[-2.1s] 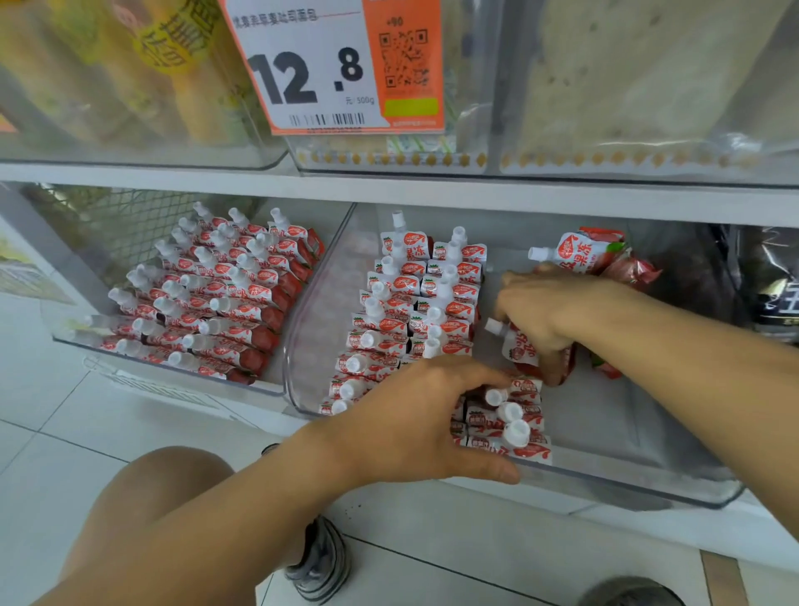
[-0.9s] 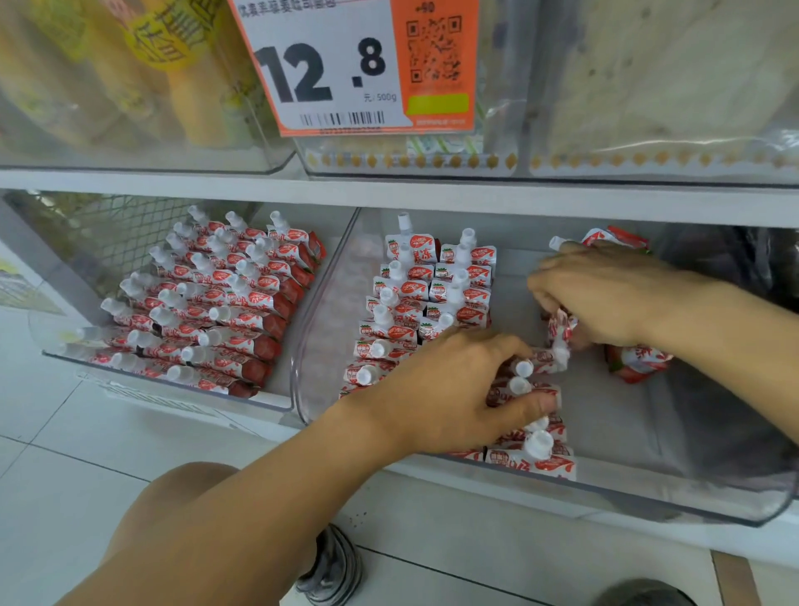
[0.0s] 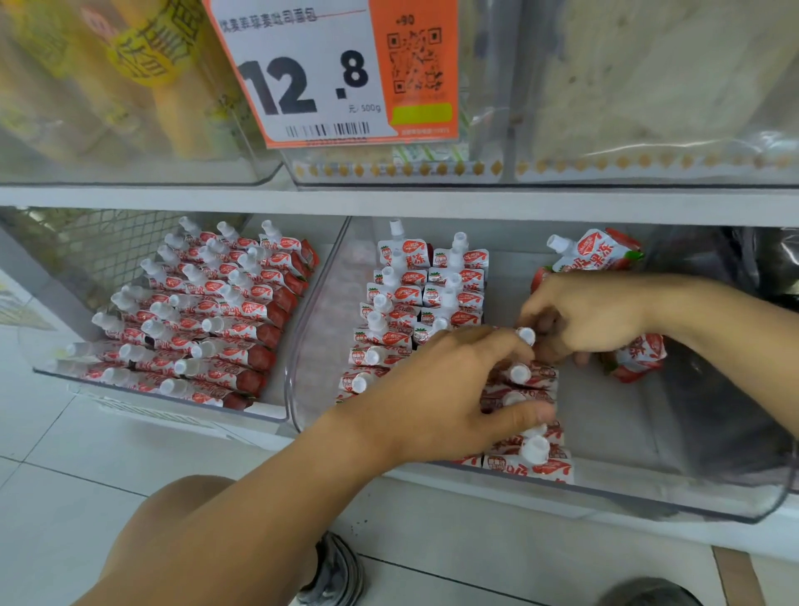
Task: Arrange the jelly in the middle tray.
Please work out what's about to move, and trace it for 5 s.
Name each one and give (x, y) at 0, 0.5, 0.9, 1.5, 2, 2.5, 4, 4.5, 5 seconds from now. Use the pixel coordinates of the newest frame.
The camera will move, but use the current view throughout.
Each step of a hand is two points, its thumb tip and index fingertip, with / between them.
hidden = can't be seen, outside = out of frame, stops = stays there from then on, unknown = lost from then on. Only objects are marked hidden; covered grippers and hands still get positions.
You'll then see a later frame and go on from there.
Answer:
red and white jelly pouch: (597, 250) (554, 284) (561, 276) (509, 270) (526, 317) stops
red and white jelly pouch: hidden hidden (548, 305) (548, 305) (546, 296) (545, 288) (518, 295) (536, 303) (533, 303)
pair of red and white jelly pouches: (639, 352) (639, 352) (639, 352) (639, 352) (639, 352) (639, 352) (639, 352) (622, 360) (623, 354)
left hand: (552, 406)/(534, 356) (533, 358)/(530, 291) (540, 366)/(519, 340) (540, 364)/(526, 341) (546, 371)/(525, 278) (539, 370)/(532, 311) (536, 365)/(516, 297) (563, 367)/(546, 292) (559, 361)/(542, 291)
right hand: (537, 358)/(525, 355) (557, 325)/(527, 254) (564, 280)/(549, 238) (494, 266)/(527, 263) (559, 331)/(511, 309) (548, 310)/(576, 298) (530, 300)/(500, 285) (570, 336)/(593, 310) (599, 364)/(588, 314)

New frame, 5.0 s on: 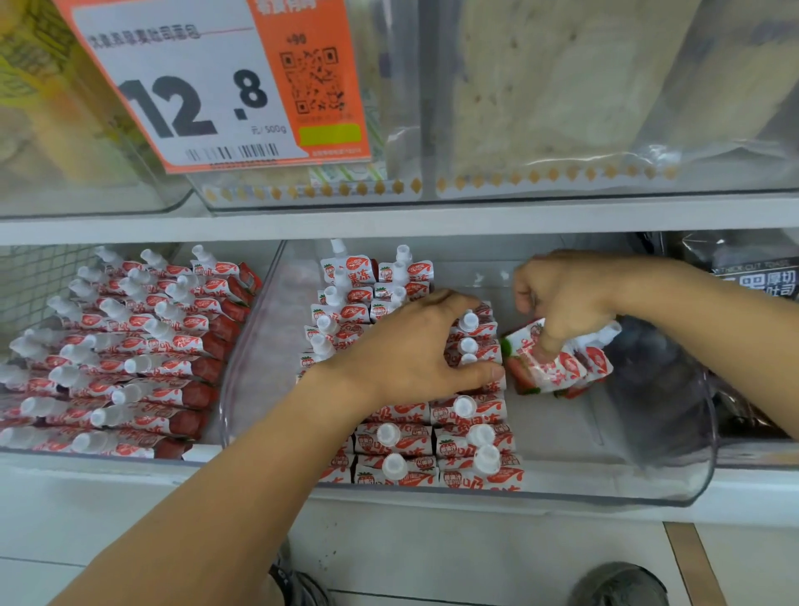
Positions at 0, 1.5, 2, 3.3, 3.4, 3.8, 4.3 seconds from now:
red and white jelly pouch: (477, 311) hidden (460, 313) stops
pair of red and white jelly pouches: (556, 359) (477, 275) (464, 274) (454, 281) stops
left hand: (504, 368)/(483, 299) (495, 370)/(483, 295) (495, 395)/(471, 343) (480, 394)/(464, 359) (484, 398)/(467, 361) (489, 407)/(479, 352) (492, 384)/(473, 359)
right hand: (542, 366)/(528, 318) (467, 310)/(496, 268) (465, 284)/(477, 252) (468, 294)/(489, 288) (475, 296)/(482, 292) (476, 289)/(474, 279) (461, 299)/(465, 286)

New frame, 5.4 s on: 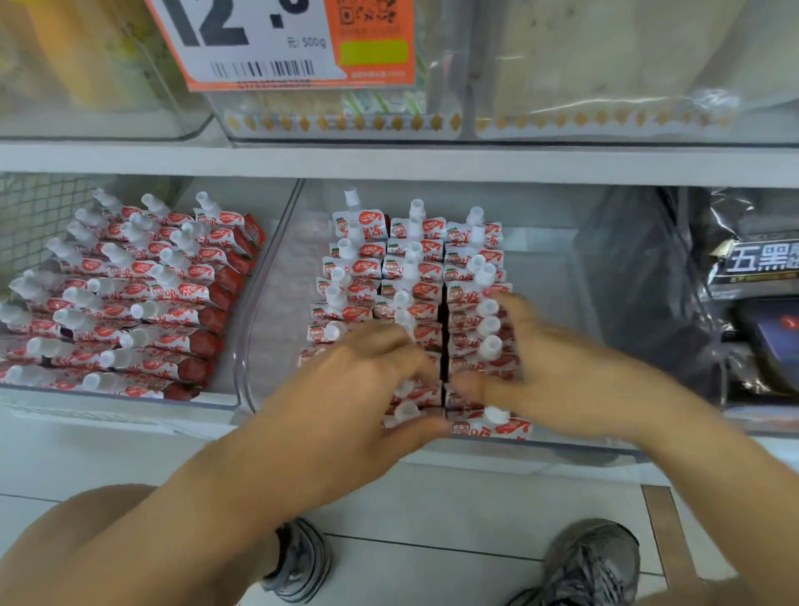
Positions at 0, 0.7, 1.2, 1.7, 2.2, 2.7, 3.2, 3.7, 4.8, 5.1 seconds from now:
row of jelly pouches: (481, 325) (478, 325) (488, 337) (495, 334) (493, 335) (494, 329) (492, 329) (528, 328) (574, 338) (594, 343)
row of jelly pouches: (411, 310) (410, 325) (411, 328) (443, 291) stops
clear plastic tray: (481, 322) (481, 322) (481, 322) (462, 331) (468, 330) (470, 331) (466, 328) (466, 331) (478, 333) (481, 337)
left hand: (455, 420)/(439, 382) (422, 452)/(414, 411) (397, 454)/(400, 423) (522, 278)/(483, 283) (544, 285)/(463, 228) (560, 251)/(503, 223) (535, 235)/(471, 230) (563, 233)/(502, 237) (580, 369)/(532, 361) (601, 369)/(572, 371)
right hand: (447, 383)/(465, 295) (435, 396)/(448, 332) (460, 432)/(456, 317) (616, 327)/(632, 228) (654, 310)/(656, 212) (663, 313)/(639, 254) (660, 311)/(638, 236) (650, 309)/(648, 227) (623, 313)/(636, 250) (629, 349)/(634, 276)

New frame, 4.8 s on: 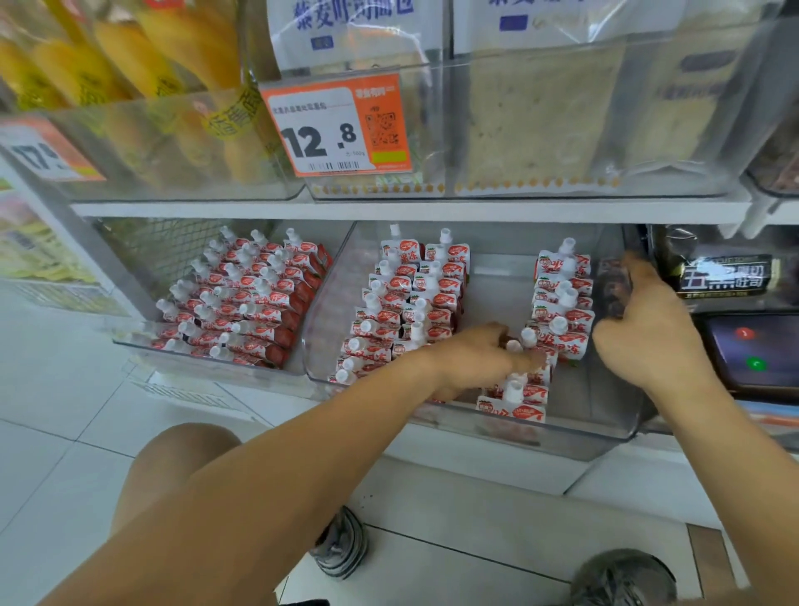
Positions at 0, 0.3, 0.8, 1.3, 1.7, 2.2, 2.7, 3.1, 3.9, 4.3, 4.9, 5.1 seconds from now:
row of jelly pouches: (547, 335) (562, 339) (568, 341) (564, 339) (546, 319) stops
row of jelly pouches: (431, 306) (431, 306) (431, 306) (431, 306) (431, 306) (408, 306) (423, 310) (442, 328) (458, 330) (431, 310) (456, 322) (458, 323)
left hand: (553, 360)/(526, 358) (571, 361)/(558, 368) (586, 355)/(568, 338) (556, 280)/(515, 275) (531, 287)/(515, 270) (400, 407)/(390, 329) (402, 405)/(391, 333) (404, 406)/(396, 331) (406, 405)/(400, 331) (436, 385)/(424, 314) (448, 260)/(434, 263) (445, 263)/(447, 271)
right hand: (591, 318)/(608, 270) (595, 347)/(604, 290) (591, 351)/(608, 287) (592, 341)/(630, 268) (552, 317)/(576, 259) (386, 388)/(378, 343) (417, 392)/(408, 347) (415, 297)/(413, 251) (427, 276)/(442, 268) (449, 317)/(486, 261) (480, 255)/(506, 255) (477, 264)/(484, 268)

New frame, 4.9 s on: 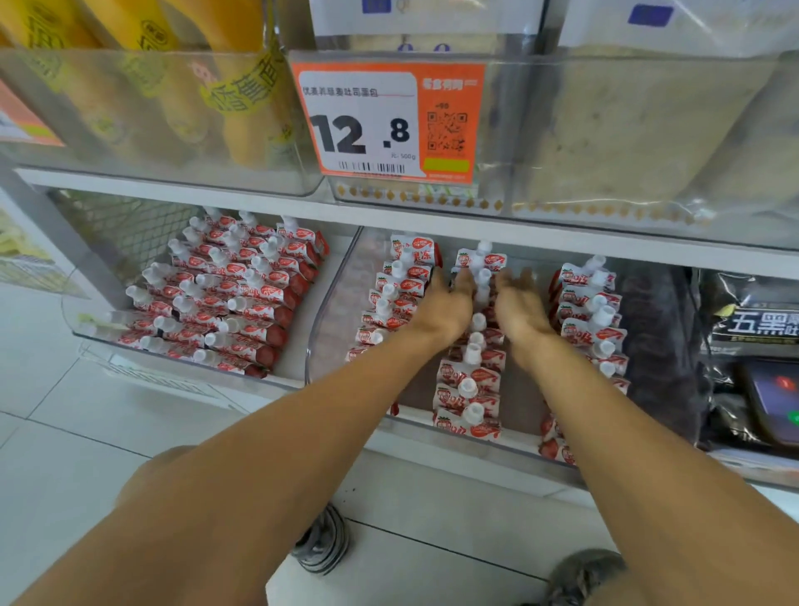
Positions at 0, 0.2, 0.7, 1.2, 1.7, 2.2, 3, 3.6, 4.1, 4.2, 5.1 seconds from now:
row of jelly pouches: (474, 340) (472, 339) (475, 344) (475, 342) (475, 337) (467, 335) (476, 340) (481, 340) (484, 341) (482, 341) (430, 324)
row of jelly pouches: (390, 306) (390, 306) (390, 306) (390, 306) (390, 306) (390, 306) (390, 306) (390, 306) (390, 306) (390, 306) (389, 326)
clear plastic tray: (508, 347) (508, 347) (508, 347) (508, 347) (508, 347) (508, 347) (508, 347) (508, 347) (508, 347) (508, 347) (492, 356)
left hand: (469, 270)/(448, 268) (463, 270)/(460, 275) (483, 268)/(487, 262) (477, 291)/(479, 281) (479, 364)/(469, 390) (471, 377)/(452, 389) (496, 354)/(502, 341) (486, 302)/(490, 318) (481, 267)/(484, 271) (479, 265)/(485, 267) (320, 356)/(329, 345)
right hand: (502, 265)/(525, 264) (495, 273)/(498, 274) (506, 274)/(521, 256) (499, 290)/(496, 286) (467, 339)/(467, 347) (449, 314)/(471, 264) (500, 287)/(491, 297) (508, 291)/(491, 308) (511, 261)/(507, 267) (514, 264)/(511, 269) (415, 239)/(428, 256)

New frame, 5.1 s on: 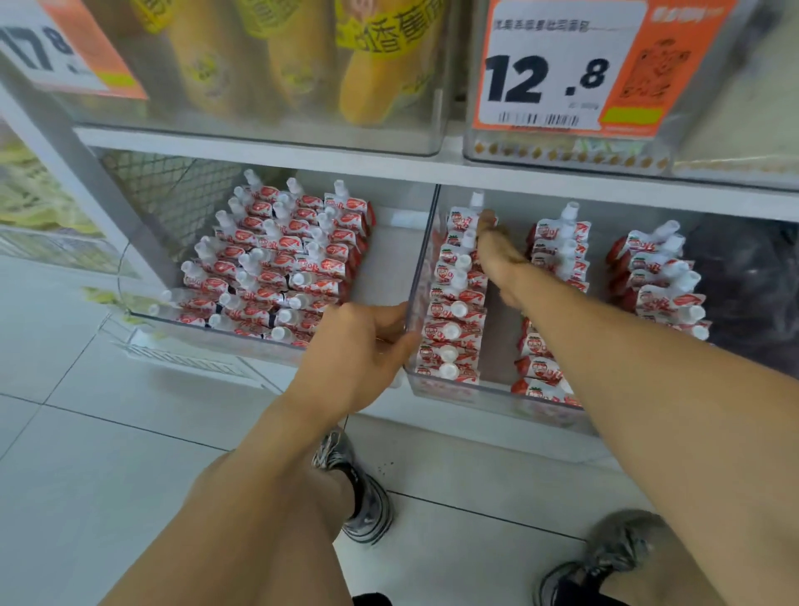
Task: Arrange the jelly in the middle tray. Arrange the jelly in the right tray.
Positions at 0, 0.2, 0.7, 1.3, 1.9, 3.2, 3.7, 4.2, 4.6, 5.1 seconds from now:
row of jelly pouches: (457, 300) (458, 298) (455, 295) (459, 290) (457, 257) stops
row of jelly pouches: (322, 275) (322, 275) (322, 275) (322, 275) (322, 275) (322, 275) (312, 272) (317, 270) (323, 279) (362, 290)
clear plastic tray: (599, 327) (608, 320) (608, 320) (609, 320) (598, 319) (596, 302) stops
left hand: (416, 331)/(421, 320) (414, 332)/(428, 303) (417, 334)/(425, 302) (420, 341)/(423, 303) (519, 423)/(520, 388) (321, 362)/(297, 303) (269, 354)/(262, 296) (268, 351)/(264, 302) (247, 320)/(249, 290) (280, 282)/(274, 255)
right hand: (487, 209)/(490, 227) (494, 225)/(493, 243) (453, 258)/(464, 279) (403, 317)/(431, 311) (565, 434)/(585, 410) (318, 317)/(318, 287) (267, 354)/(278, 313) (282, 339)/(279, 312) (288, 302)/(277, 276) (327, 245)/(327, 230)

